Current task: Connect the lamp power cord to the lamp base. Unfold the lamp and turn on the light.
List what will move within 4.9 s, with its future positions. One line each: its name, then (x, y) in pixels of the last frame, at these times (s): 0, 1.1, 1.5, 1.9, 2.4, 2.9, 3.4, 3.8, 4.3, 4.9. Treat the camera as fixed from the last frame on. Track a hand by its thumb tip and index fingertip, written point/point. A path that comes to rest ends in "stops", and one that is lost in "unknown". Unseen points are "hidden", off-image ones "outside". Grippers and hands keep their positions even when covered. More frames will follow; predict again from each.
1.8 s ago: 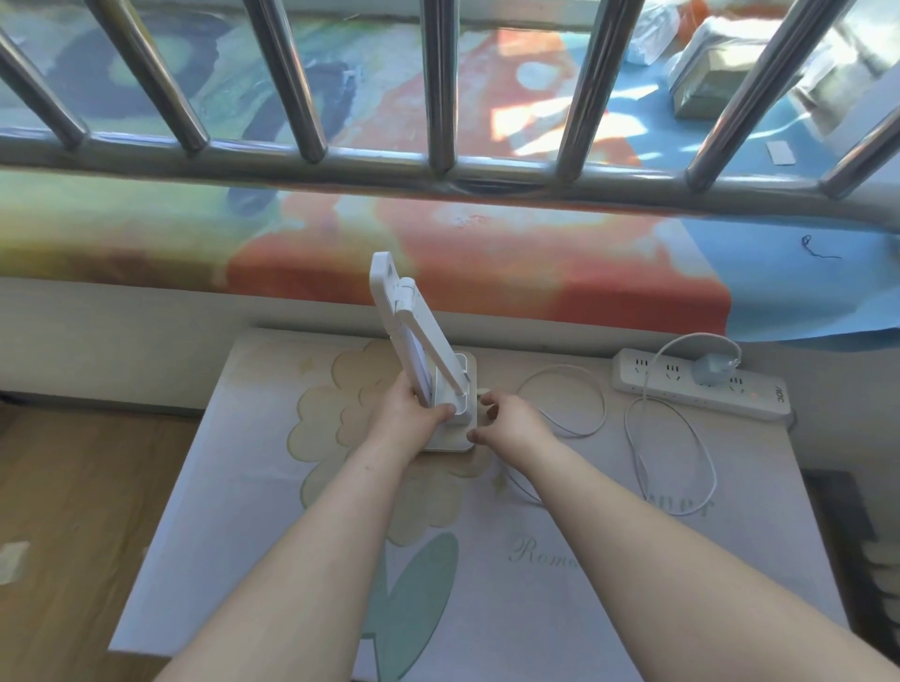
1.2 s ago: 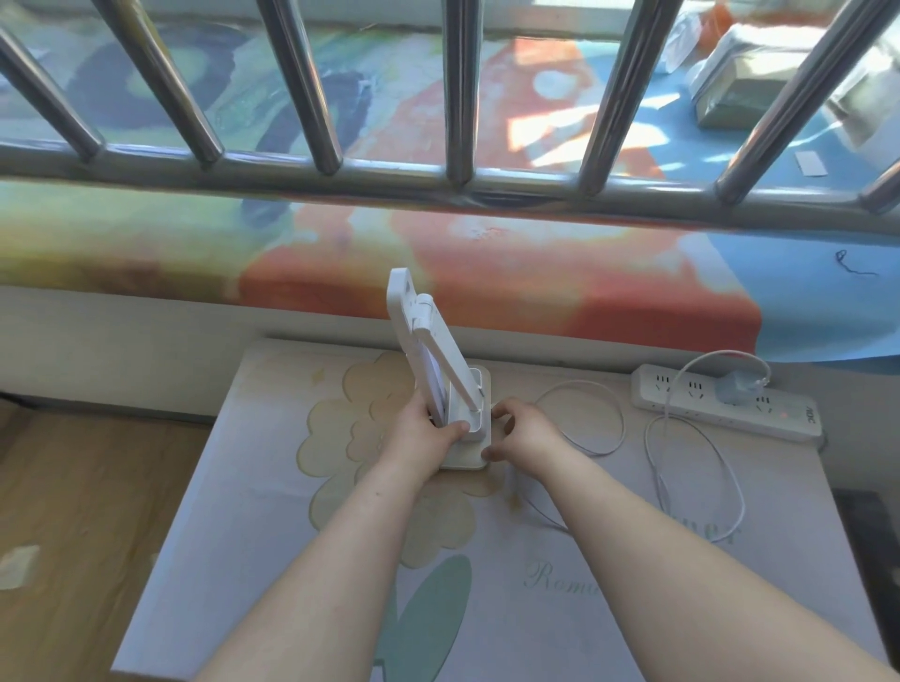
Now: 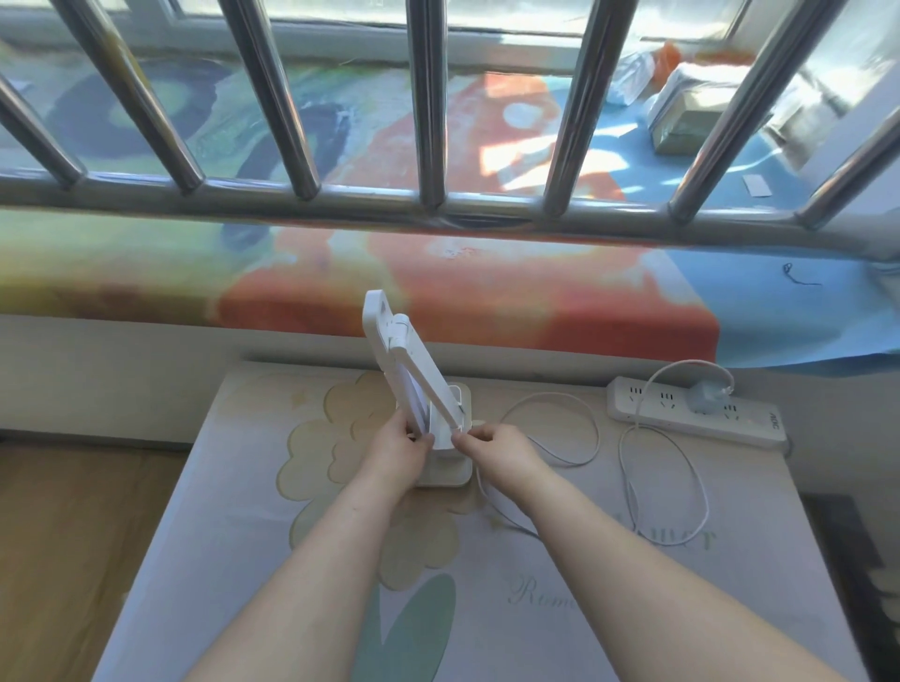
white folding desk lamp: (420, 398) (445, 386) (445, 390) (435, 395) (428, 394) (417, 373) stops
white power cord: (591, 461) (590, 460) (590, 460) (590, 460) (590, 460) (590, 460) (590, 460) (594, 550) (605, 538) (596, 526)
left hand: (428, 434)/(429, 418) (436, 429)/(431, 393) (428, 439)/(433, 398) (418, 451)/(430, 429) (421, 439)/(421, 448) (402, 415)/(413, 415) (403, 420)/(402, 447) (476, 449)/(475, 473) (531, 503)/(544, 492) (521, 503)/(539, 495)
right hand: (458, 431)/(469, 444) (462, 437)/(463, 459) (466, 441)/(455, 436) (449, 449)/(449, 421) (434, 440)/(438, 393) (442, 414)/(424, 375) (477, 414)/(459, 375) (561, 441)/(553, 441) (613, 496)/(621, 498) (606, 499)/(612, 492)

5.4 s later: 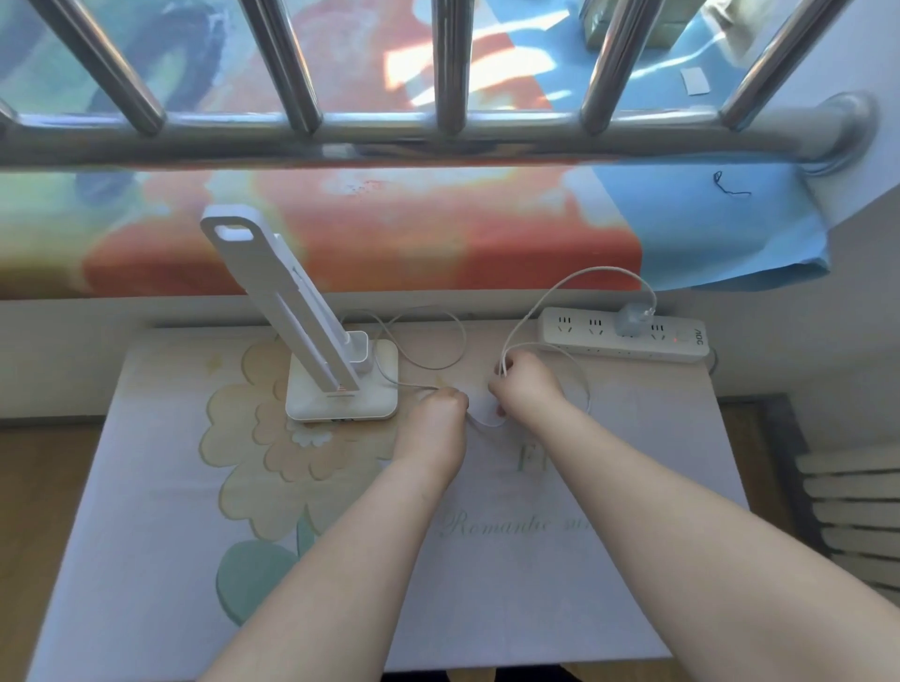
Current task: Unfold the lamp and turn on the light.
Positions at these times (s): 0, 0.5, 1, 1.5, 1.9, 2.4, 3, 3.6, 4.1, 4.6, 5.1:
white power cord: (492, 401) (463, 373) (465, 382) (463, 390) (422, 418) (370, 442) stops
left hand: (445, 417)/(456, 412) (418, 401)/(427, 391) (410, 401)/(429, 384) (373, 411)/(396, 388) (297, 402)/(325, 392) (269, 312)/(270, 308) (288, 300)/(288, 302) (284, 291)/(284, 307) (285, 294)/(297, 298) (281, 306)/(298, 304) (276, 306)/(294, 315)
right hand: (503, 386)/(498, 383) (479, 341)/(461, 342) (487, 347)/(490, 328) (492, 352)/(490, 336) (421, 327)/(428, 310) (326, 312)/(330, 305) (285, 283)/(312, 327) (268, 283)/(305, 331) (264, 302)/(285, 343) (257, 286)/(257, 347) (247, 279)/(244, 336)

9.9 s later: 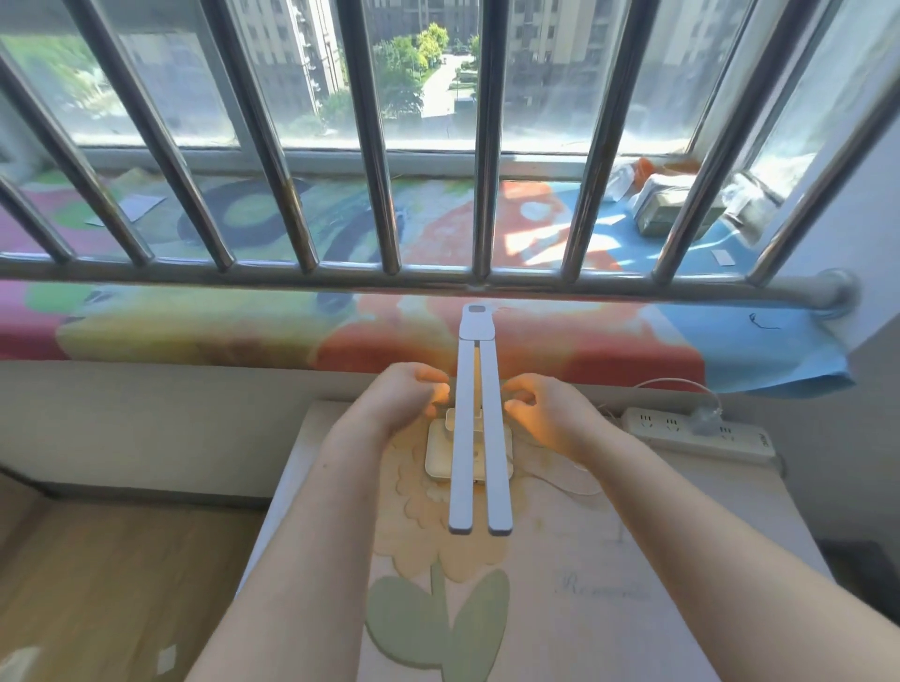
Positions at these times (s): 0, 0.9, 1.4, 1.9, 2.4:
left hand: (441, 388)/(448, 381) (470, 383)/(459, 359) (452, 381)/(464, 362) (421, 375)/(446, 350) (406, 360)/(440, 338)
right hand: (508, 402)/(504, 386) (471, 395)/(500, 379) (492, 396)/(506, 375) (528, 380)/(527, 359) (540, 369)/(530, 349)

